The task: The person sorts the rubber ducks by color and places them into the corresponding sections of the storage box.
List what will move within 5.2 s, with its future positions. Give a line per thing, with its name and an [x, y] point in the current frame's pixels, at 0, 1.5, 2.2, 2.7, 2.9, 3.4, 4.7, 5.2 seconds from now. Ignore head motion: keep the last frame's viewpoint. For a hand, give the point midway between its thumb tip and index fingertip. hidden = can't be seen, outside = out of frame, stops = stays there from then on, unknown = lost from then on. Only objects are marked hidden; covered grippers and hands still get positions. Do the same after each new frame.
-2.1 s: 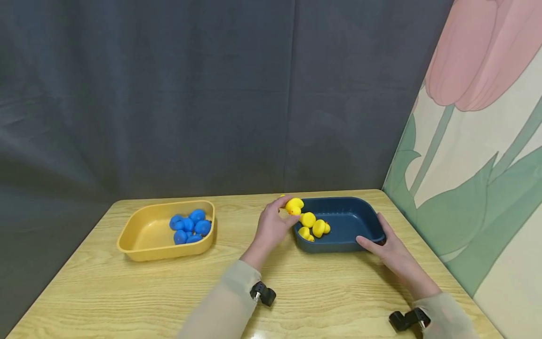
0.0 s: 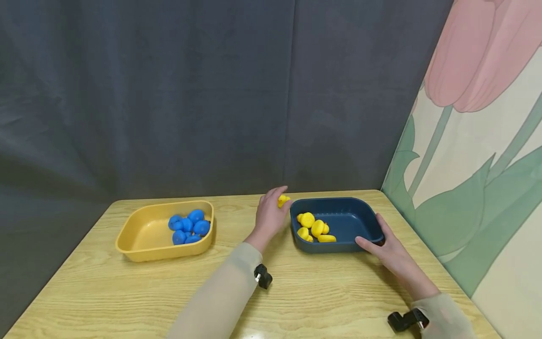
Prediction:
yellow rubber duck: [284, 201] [284, 201] [284, 204] [283, 205] [280, 203] [274, 199] [309, 204] [317, 212]
left hand: [295, 194] [288, 197] [290, 200] [288, 203] [287, 202] [284, 198] [318, 205] [329, 207]

